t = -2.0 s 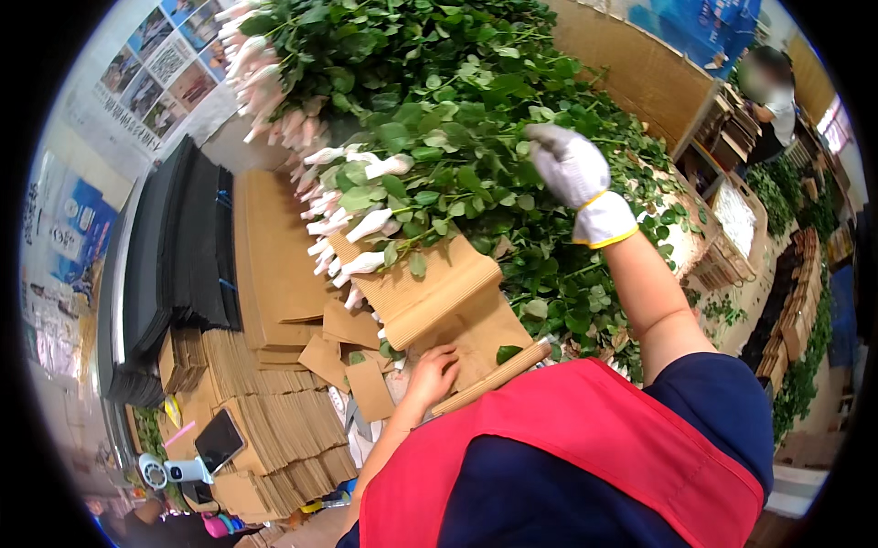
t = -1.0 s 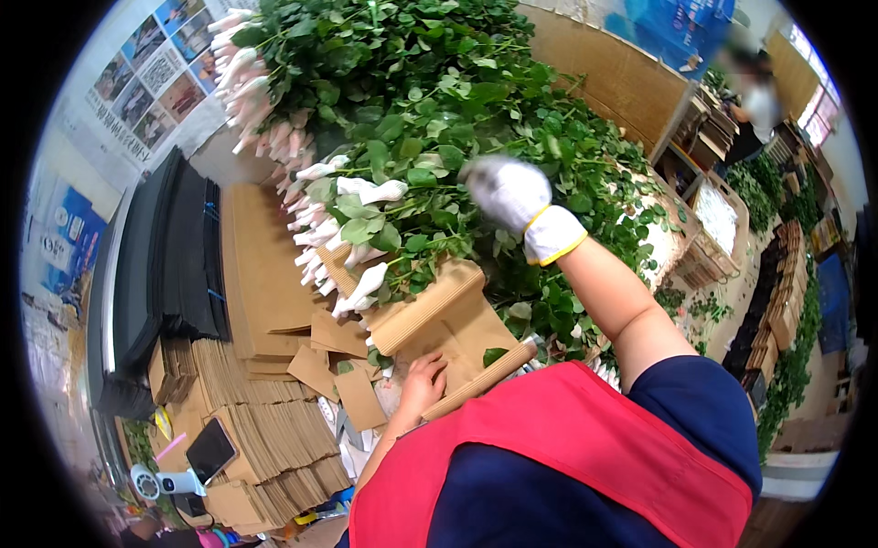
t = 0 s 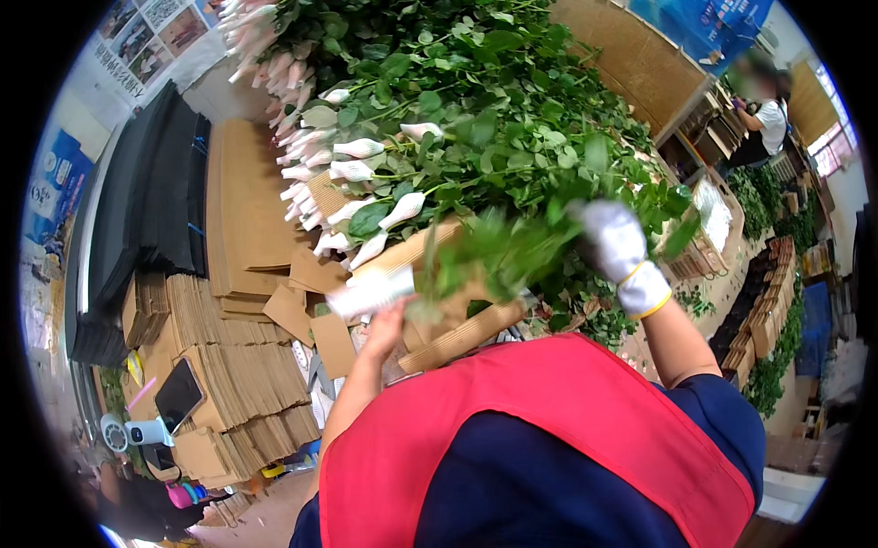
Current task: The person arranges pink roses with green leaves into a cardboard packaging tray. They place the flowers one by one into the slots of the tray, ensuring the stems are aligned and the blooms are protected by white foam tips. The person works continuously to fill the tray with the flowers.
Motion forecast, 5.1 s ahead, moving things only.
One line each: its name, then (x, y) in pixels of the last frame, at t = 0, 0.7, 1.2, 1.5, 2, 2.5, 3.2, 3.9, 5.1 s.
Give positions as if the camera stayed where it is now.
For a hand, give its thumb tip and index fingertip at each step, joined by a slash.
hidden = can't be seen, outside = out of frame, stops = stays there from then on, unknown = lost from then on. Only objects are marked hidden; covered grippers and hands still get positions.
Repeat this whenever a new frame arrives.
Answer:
rose with white foam sleeve: (494, 260) (485, 306) (492, 288) (490, 284) (487, 285) (482, 292) (477, 289) (471, 295) (473, 286)
rose with white foam sleeve: (494, 247) (485, 239) (499, 305) (496, 300) (498, 301) (492, 303) (488, 303) stops
pair of foam-sleeved roses: hidden hidden (470, 177) (407, 85) hidden hidden hidden hidden hidden
left hand: (401, 305)/(415, 300) (423, 341)/(417, 320) (427, 351)/(431, 329) (429, 350)/(428, 312) (427, 349)/(420, 314) (431, 350)/(425, 319) (430, 344)/(418, 312) (423, 342)/(412, 313) (426, 339)/(422, 321)
right hand: (584, 225)/(575, 214) (534, 246)/(517, 233) (511, 182)/(492, 157) (478, 70)/(460, 53) (484, 34)/outside (477, 158)/(461, 141) (459, 89)/(457, 78) (466, 117)/(450, 87) (487, 133)/(484, 128)

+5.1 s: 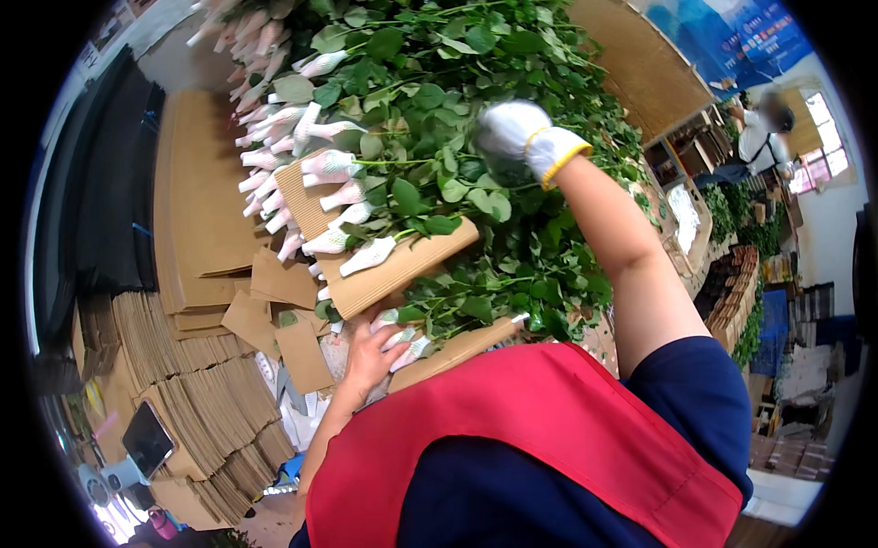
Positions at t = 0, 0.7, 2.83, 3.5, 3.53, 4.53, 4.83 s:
rose with white foam sleeve: (460, 295) (457, 296) (458, 276) (458, 276) (458, 276) hidden hidden
rose with white foam sleeve: (469, 312) (462, 308) (466, 295) (460, 296) (460, 296) hidden hidden
rose with white foam sleeve: (446, 137) (485, 229) (476, 312) (474, 316) (474, 316) (465, 318) (463, 320)
rose with white foam sleeve: hidden hidden hidden hidden hidden (649, 154) (477, 258)
left hand: (405, 347)/(400, 327) (405, 337)/(389, 304) (406, 336)/(391, 303) (277, 115)/(270, 71) (282, 113)/(275, 70) (393, 360)/(389, 347) (410, 334)/(396, 296)
right hand: (492, 126)/(488, 119) (557, 238)/(547, 223) outside outside outside (674, 169)/(658, 137) (491, 270)/(492, 260)

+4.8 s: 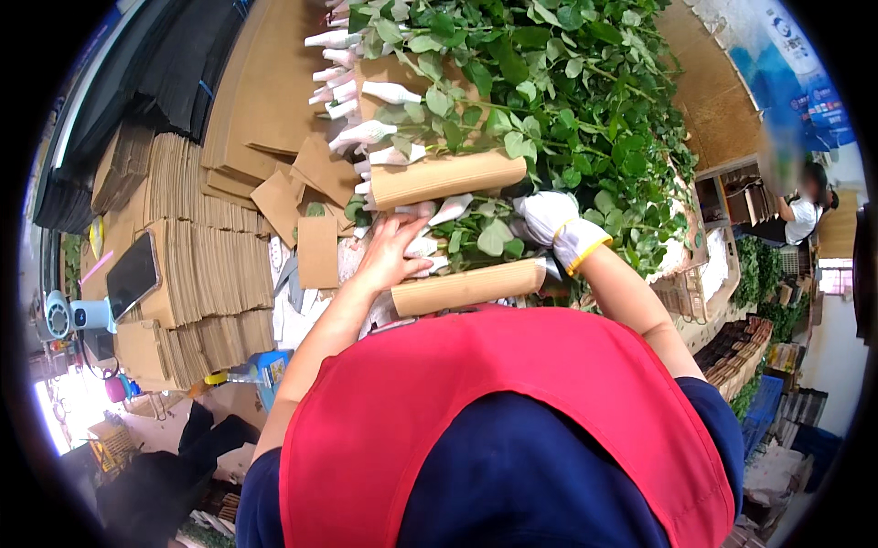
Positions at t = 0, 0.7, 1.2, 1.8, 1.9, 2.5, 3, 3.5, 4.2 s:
rose with white foam sleeve: (487, 256) (487, 256) (487, 256) (487, 256) (487, 256) (487, 256) (449, 275) (441, 279) (433, 275)
rose with white foam sleeve: hidden (470, 215) (471, 237) hidden hidden hidden hidden hidden hidden
white foam net sleeve: hidden hidden hidden (419, 258) (419, 258) (417, 260) (290, 248) stops
white foam net sleeve: hidden hidden hidden (424, 280) (424, 280) (424, 280) (423, 278) (339, 299) hidden
left hand: (425, 264)/(423, 223) (425, 273)/(421, 237) (432, 269)/(429, 233) (409, 251)/(386, 233) (418, 242)/(399, 231) (391, 233)/(389, 230) (406, 297)/(401, 284) (346, 295)/(340, 279) (418, 287)/(421, 250)
right hand: (520, 223)/(524, 215) (484, 229)/(470, 216) (494, 229)/(472, 216) (450, 272)/(420, 230) (457, 274)/(423, 232) (449, 273)/(416, 228) (447, 268)/(410, 227) (449, 269)/(413, 223) (466, 271)/(425, 232)

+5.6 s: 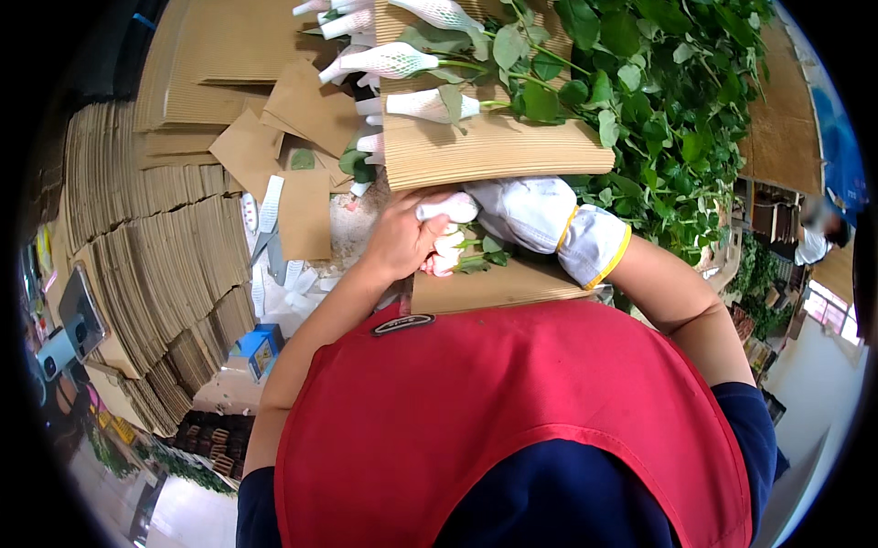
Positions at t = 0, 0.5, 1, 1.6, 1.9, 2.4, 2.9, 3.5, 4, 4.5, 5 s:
pink rose: hidden (621, 247) (465, 192) (458, 190) (458, 190) (458, 190) (458, 190) (458, 190) (458, 190) (457, 185) (457, 182)
white foam net sleeve: (447, 208) (454, 215) (457, 221) (319, 247) (336, 267) (336, 267) (336, 267) (336, 267) (336, 267) (336, 267) hidden
left hand: (449, 220)/(447, 200) (444, 219)/(457, 195) (446, 220)/(458, 194) (418, 267)/(409, 239) (442, 265)/(445, 211) (446, 258)/(446, 206) (445, 247)/(444, 210) (452, 249)/(449, 211) (453, 249)/(448, 213) (442, 250)/(447, 213) (441, 245)/(448, 212)
right hand: (487, 202)/(473, 184) (629, 239)/(608, 219) (483, 190)/(459, 166) (515, 251)/(478, 203) (484, 239)/(488, 227) (483, 238)/(486, 230) (469, 264)/(487, 249) (494, 228)/(504, 218) (495, 218)/(500, 207) (472, 192)/(473, 177) (476, 202)/(491, 194)

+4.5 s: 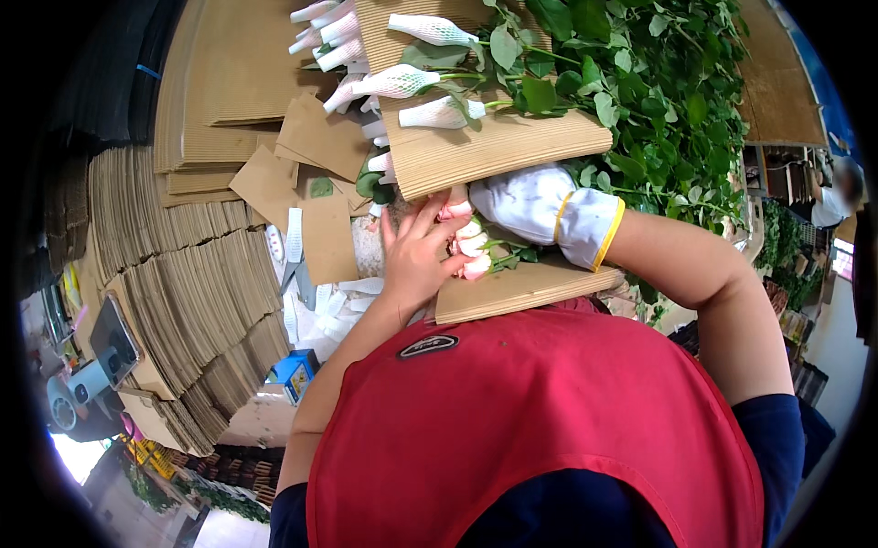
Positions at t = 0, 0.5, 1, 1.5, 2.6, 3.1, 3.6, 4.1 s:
corrugated cardboard sheet: (439, 68) (439, 68) (439, 68) (439, 68) (439, 68) (494, 123) (500, 20) (507, 228)
left hand: (464, 260)/(465, 222) (463, 255)/(465, 222) (429, 247)/(425, 223) (462, 236)/(455, 200) (463, 235)/(455, 201) (453, 229)/(442, 193) (456, 228)/(446, 195) (433, 238)/(432, 210)
right hand: (485, 198)/(484, 184) (490, 208)/(504, 199) (616, 218)/(579, 190) (483, 269)/(495, 244) (579, 141)/(579, 95) (611, 136)/(617, 54) (789, 187)/(712, 5) (484, 264)/(436, 240)

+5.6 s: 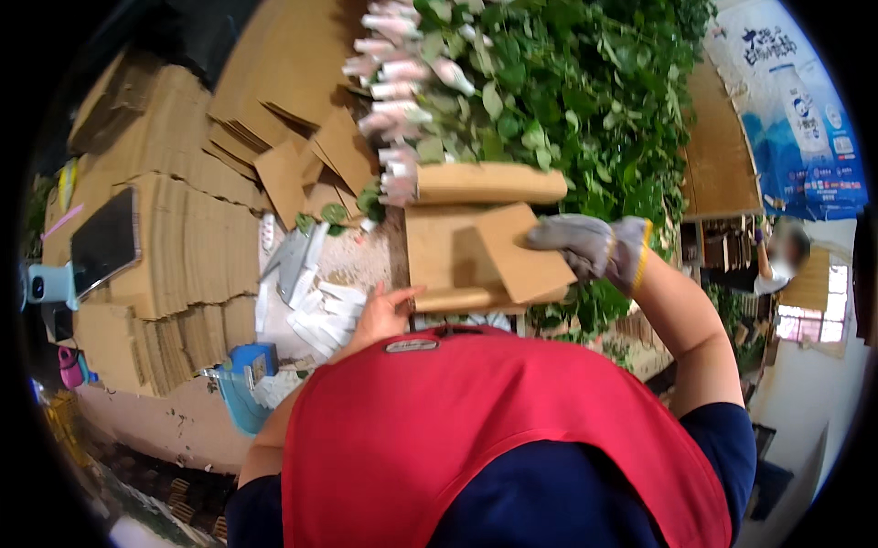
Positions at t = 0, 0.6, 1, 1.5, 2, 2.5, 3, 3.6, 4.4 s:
corrugated cardboard sheet: (460, 258) (500, 261) stops
small cardboard divider: (524, 252) (447, 244) (464, 243) (492, 242) stops
rose with white foam sleeve: hidden hidden hidden hidden (530, 153) (495, 271) (492, 254) (480, 253) (477, 264)
rose with white foam sleeve: hidden hidden hidden hidden hidden (560, 191) (609, 155) (469, 276) (473, 277)
rose with white foam sleeve: hidden hidden hidden hidden hidden (508, 167) (508, 167) (503, 196) (500, 239)
left hand: (406, 307)/(422, 290) (410, 297)/(421, 267) (428, 295)/(444, 225) (421, 286)/(440, 253) (427, 268)/(436, 254) (396, 216)/(424, 233) (423, 263)/(431, 237) (409, 293)/(423, 272) (417, 286)/(428, 254)
right hand: (534, 231)/(526, 252) (451, 253)/(479, 269) (452, 287)/(453, 269) (596, 153)/(588, 143) (577, 179)/(572, 170) (592, 285)/(586, 262) (650, 197)/(647, 169) (570, 244)/(577, 209) (568, 249)/(575, 250)

